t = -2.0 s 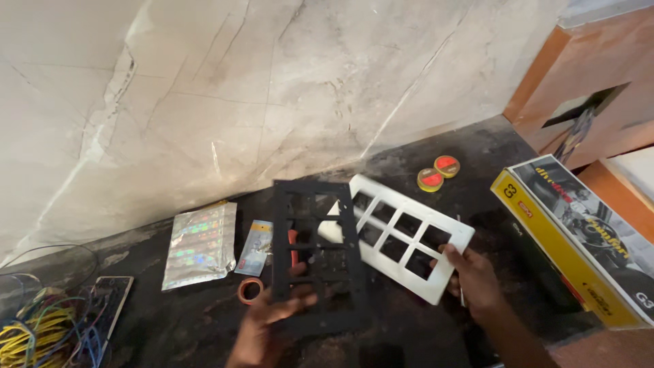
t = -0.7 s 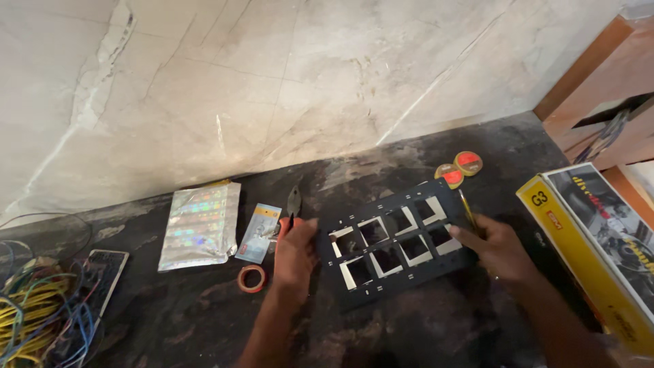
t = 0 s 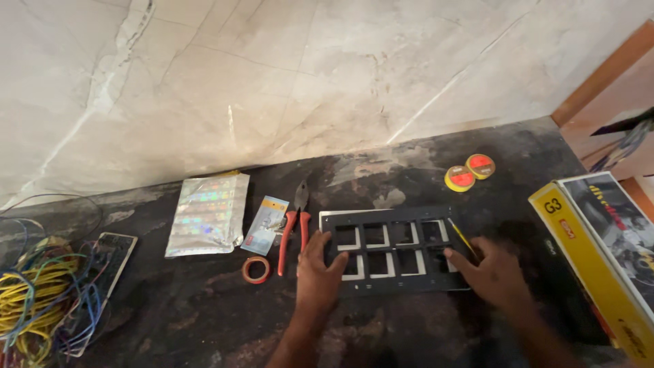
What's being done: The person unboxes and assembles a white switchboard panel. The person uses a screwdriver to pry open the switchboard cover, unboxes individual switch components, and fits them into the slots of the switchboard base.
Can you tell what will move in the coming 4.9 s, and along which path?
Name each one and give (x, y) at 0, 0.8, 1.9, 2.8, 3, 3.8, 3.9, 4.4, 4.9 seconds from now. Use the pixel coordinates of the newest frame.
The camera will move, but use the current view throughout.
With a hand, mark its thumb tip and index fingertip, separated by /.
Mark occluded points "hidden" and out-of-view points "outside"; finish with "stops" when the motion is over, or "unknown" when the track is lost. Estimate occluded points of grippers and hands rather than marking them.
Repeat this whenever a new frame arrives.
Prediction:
yellow screwdriver: (465, 241) (472, 238) (480, 235) hidden hidden (515, 260) (522, 258) (533, 256) (541, 255)
yellow G3 switch box: (603, 256) (603, 256) (603, 256) (603, 256) (619, 264) (497, 256) (500, 253) (499, 252) (504, 249)
left hand: (344, 255)/(325, 233) (344, 267)/(325, 244) (339, 267)/(321, 243) (337, 259)/(323, 237) (337, 258)/(326, 235) (334, 259)/(322, 240) (334, 259)/(324, 240) (348, 262)/(337, 244) (493, 273)/(469, 261)
right hand: (448, 255)/(471, 250) (449, 258)/(471, 248) (452, 252)/(469, 245) (556, 245)/(611, 237) (598, 278)/(643, 283) (481, 269)/(535, 263) (487, 263)/(537, 255) (502, 273)/(530, 248) (505, 269)/(527, 248)

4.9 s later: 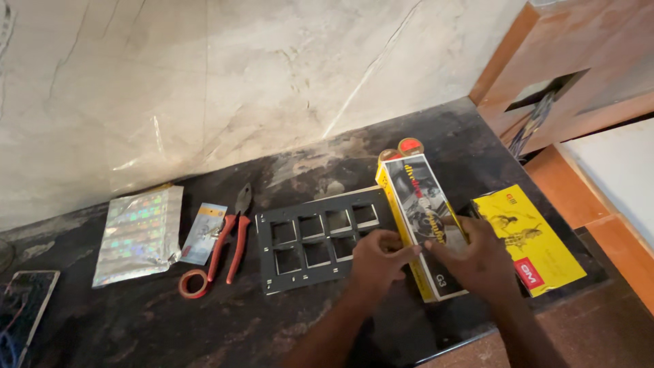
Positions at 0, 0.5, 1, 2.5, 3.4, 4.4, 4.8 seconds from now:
yellow screwdriver: (457, 225) (454, 222) (423, 231) (430, 276) (427, 275) (432, 275) (428, 222)
left hand: (417, 248)/(399, 241) (415, 248)/(402, 235) (412, 247)/(403, 234) (414, 240)/(403, 230) (414, 238)/(405, 228) (411, 238)/(400, 229) (409, 235)/(396, 228)
right hand: (427, 243)/(446, 221) (423, 251)/(447, 220) (430, 251)/(432, 235) (443, 315)/(441, 289) (431, 319)/(435, 289) (442, 289)/(444, 278) (410, 252)/(443, 228)

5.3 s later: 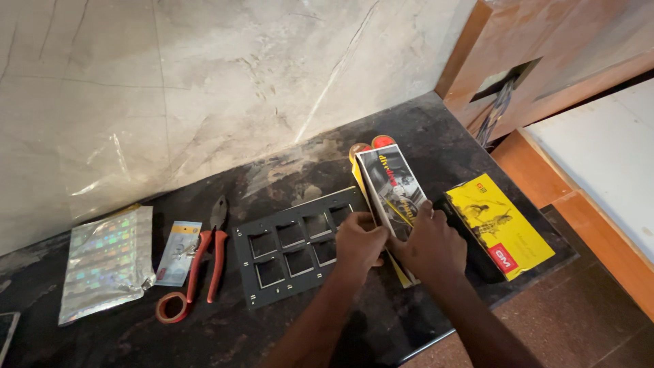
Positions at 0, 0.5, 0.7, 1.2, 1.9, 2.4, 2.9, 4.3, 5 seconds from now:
black switchboard base frame: (308, 243) (308, 243) (308, 243) (308, 243) (308, 243) (308, 243) (308, 243) (308, 243) (273, 245)
white switchboard cover plate: (305, 239) (305, 239) (305, 239) (305, 239) (305, 239) (305, 239) (305, 239) (305, 239) (271, 243)
yellow screwdriver: (404, 216) (409, 213) (407, 215) (459, 180) (478, 193) (450, 204) (419, 218) (407, 217) (399, 216)
yellow G3 switch box: (399, 213) (403, 207) (403, 208) (408, 213) (387, 219) (385, 222) (381, 224) (401, 215) (398, 217)
left hand: (385, 228)/(376, 221) (386, 212)/(377, 211) (386, 213)/(378, 212) (379, 212)/(375, 214) (361, 220)/(357, 221) (358, 221)/(354, 221) (355, 221)/(351, 220) (381, 218)/(377, 209) (339, 283)/(347, 256)
right hand: (383, 236)/(432, 205) (392, 231)/(436, 201) (393, 231)/(436, 201) (452, 193)/(442, 207) (465, 202)/(471, 198) (455, 214)/(464, 217) (427, 235)/(434, 236) (393, 235)/(410, 213) (389, 231)/(400, 227)

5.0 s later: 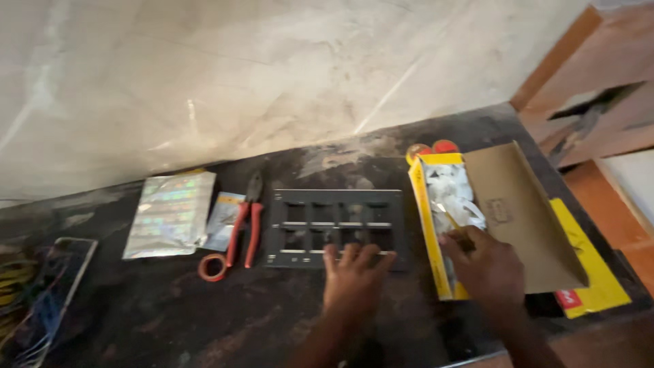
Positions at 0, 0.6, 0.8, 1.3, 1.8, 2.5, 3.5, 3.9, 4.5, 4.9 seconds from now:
black switchboard base frame: (336, 228) (329, 252) (327, 253) (350, 247) (361, 248) (349, 249) stops
white switchboard cover plate: (334, 226) (330, 246) (329, 249) (346, 244) (355, 245) (346, 246) stops
yellow screwdriver: (455, 225) (461, 225) (460, 223) (478, 214) (474, 227) (446, 226) (415, 231) (388, 239) (367, 271) (399, 248)
white plastic switch packet: hidden hidden hidden hidden hidden (425, 268) (385, 267) (363, 279) (348, 265) (338, 258)
left hand: (379, 278)/(391, 253) (399, 278)/(407, 259) (397, 283)/(403, 261) (412, 285)/(410, 262) (422, 286)/(418, 261) (389, 250)/(400, 247) (371, 273)/(367, 274) (363, 260)/(372, 267) (346, 252)/(347, 244) (324, 263)/(329, 240)
right hand: (442, 237)/(453, 236) (438, 242)/(453, 236) (441, 247)/(452, 239) (466, 246)/(457, 240) (459, 250)/(462, 255) (440, 246)/(426, 251) (403, 252)/(398, 258) (380, 263)/(381, 254) (379, 287)/(370, 270) (402, 247)/(402, 244)

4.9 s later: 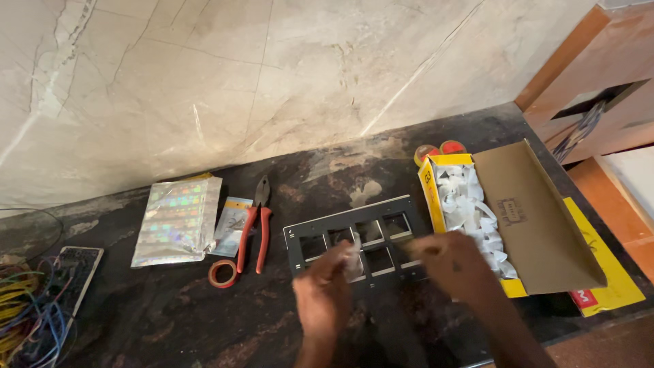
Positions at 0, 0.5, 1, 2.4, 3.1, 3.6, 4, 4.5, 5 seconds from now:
yellow screwdriver: (411, 248) (389, 229) (394, 238) (420, 192) (395, 229) (413, 238) (397, 235) (388, 243) (394, 246)
white plastic switch packet: (350, 260) (365, 245) (376, 266) (388, 206) (393, 184) stops
white and black switch module: hidden hidden hidden (348, 241) (368, 249) (402, 253) (386, 257) (379, 256) (379, 261)
small red and white paper label: hidden hidden hidden (355, 256) (361, 267) (319, 168) stops
left hand: (336, 264)/(342, 241) (352, 234)/(358, 233) (357, 239)/(361, 248) (344, 246)/(346, 230) (354, 258)/(360, 237) (353, 212)/(336, 196) (374, 262)/(377, 249) (314, 254)/(300, 243) (314, 255)/(303, 260)
right hand: (414, 247)/(413, 244) (369, 254)/(366, 249) (381, 275)/(377, 266) (399, 208)/(400, 195) (384, 251)/(383, 254) (412, 255)/(398, 254) (390, 276)/(381, 249) (387, 258)/(386, 267) (381, 269)/(381, 273)

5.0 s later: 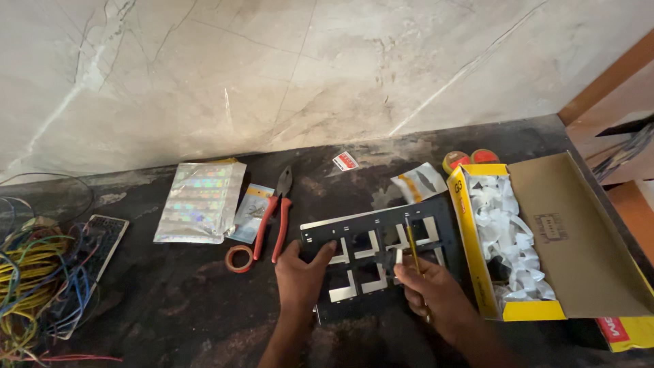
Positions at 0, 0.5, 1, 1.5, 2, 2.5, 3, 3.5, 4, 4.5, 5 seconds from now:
yellow screwdriver: (414, 248) (375, 251) (379, 254) (368, 250) (399, 236) (381, 240) (380, 236) (513, 234) (519, 228) (562, 220) (410, 232)
white and black switch module: (396, 262) (367, 254) (370, 253) (368, 253) (369, 254) (368, 253) (367, 253) (368, 239) stops
white plastic switch packet: hidden hidden hidden hidden hidden hidden hidden hidden hidden (500, 242) (392, 282)
left hand: (331, 247)/(320, 251) (337, 250)/(338, 242) (339, 250)/(342, 243) (339, 250)/(340, 243) (339, 255)/(340, 245) (338, 254)/(339, 244) (339, 250)/(341, 244) (337, 244)/(309, 217) (343, 250)/(327, 233) (356, 253)/(343, 234) (393, 262)/(397, 267)
right hand: (398, 270)/(397, 274) (356, 266)/(374, 255) (361, 268)/(376, 264) (356, 271)/(373, 259) (360, 270)/(399, 232) (359, 272)/(397, 248) (360, 247)/(386, 253) (481, 247)/(501, 258) (512, 245)/(517, 248) (538, 246)/(515, 252) (414, 259)/(412, 264)

